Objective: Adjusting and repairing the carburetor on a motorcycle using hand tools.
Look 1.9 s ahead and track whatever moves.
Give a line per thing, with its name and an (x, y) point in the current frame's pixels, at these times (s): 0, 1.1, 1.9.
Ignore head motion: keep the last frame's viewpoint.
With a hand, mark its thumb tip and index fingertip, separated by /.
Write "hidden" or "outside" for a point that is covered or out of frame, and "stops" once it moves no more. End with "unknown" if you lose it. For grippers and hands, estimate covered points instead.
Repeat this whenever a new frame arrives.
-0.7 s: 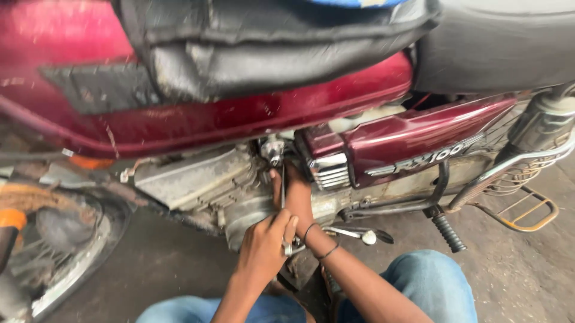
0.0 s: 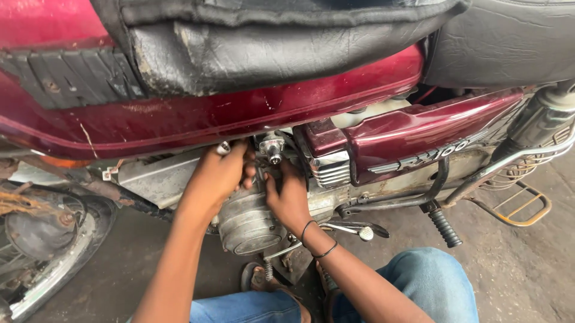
metal socket wrench: (241, 154) (242, 160) (280, 207)
left hand: (244, 138)/(251, 159) (237, 141)/(251, 171) (291, 216)/(286, 220)

